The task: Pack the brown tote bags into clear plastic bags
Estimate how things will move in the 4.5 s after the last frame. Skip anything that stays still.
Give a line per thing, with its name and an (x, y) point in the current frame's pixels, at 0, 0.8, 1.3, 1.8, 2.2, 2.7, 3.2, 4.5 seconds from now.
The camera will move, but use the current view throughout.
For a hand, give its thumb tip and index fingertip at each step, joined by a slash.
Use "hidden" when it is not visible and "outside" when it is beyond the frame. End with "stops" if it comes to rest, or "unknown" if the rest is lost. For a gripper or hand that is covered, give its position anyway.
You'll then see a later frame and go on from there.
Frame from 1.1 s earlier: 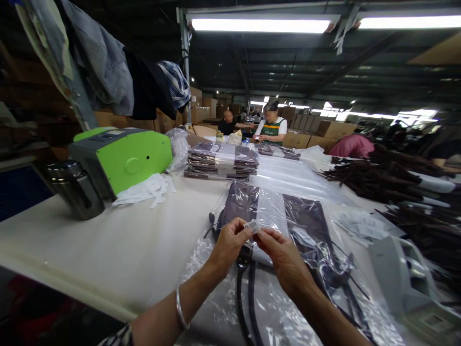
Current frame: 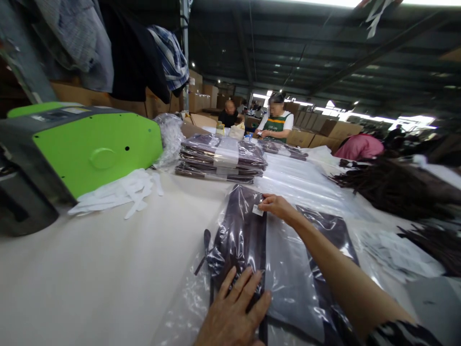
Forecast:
brown tote bag bundle with white paper band: (287, 264) (287, 264) (287, 264) (287, 264) (287, 264) (287, 264) (285, 255) (296, 233)
clear plastic bag: (285, 279) (285, 279) (285, 279) (285, 279) (285, 279) (285, 279) (274, 294) (279, 257)
left hand: (267, 342)/(271, 295) (265, 309)/(274, 278) (257, 203)/(252, 191) (253, 204)/(247, 192) (260, 209)/(252, 196) (255, 281)/(254, 249) (225, 235)/(210, 230) (310, 203)/(308, 213)
right hand: (258, 206)/(261, 210) (265, 200)/(271, 189) (321, 225)/(317, 218) (320, 225)/(322, 216) (326, 227)/(331, 216) (346, 299)/(345, 273) (323, 315)/(323, 279) (312, 279)/(301, 255)

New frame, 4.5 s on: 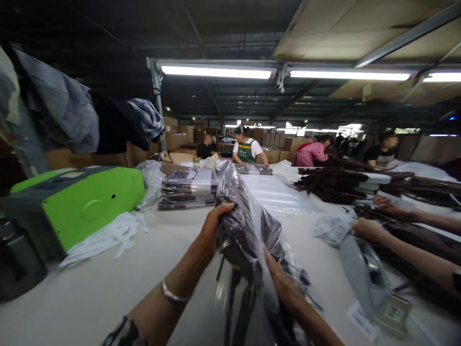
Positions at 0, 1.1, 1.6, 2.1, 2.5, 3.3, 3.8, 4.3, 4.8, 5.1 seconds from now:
brown tote bag bundle with white paper band: (249, 231) (257, 250) (257, 247) (260, 241) (261, 247) stops
clear plastic bag: (245, 255) (257, 269) (255, 273) (252, 285) stops
left hand: (234, 205)/(237, 212) (255, 243)/(251, 228) (219, 253)/(220, 257) (200, 296)/(195, 293) (198, 309)/(191, 307) (177, 289)/(172, 277) (239, 262)/(237, 245) (239, 220)/(237, 212) (236, 216)/(230, 207) (233, 235)/(230, 224)

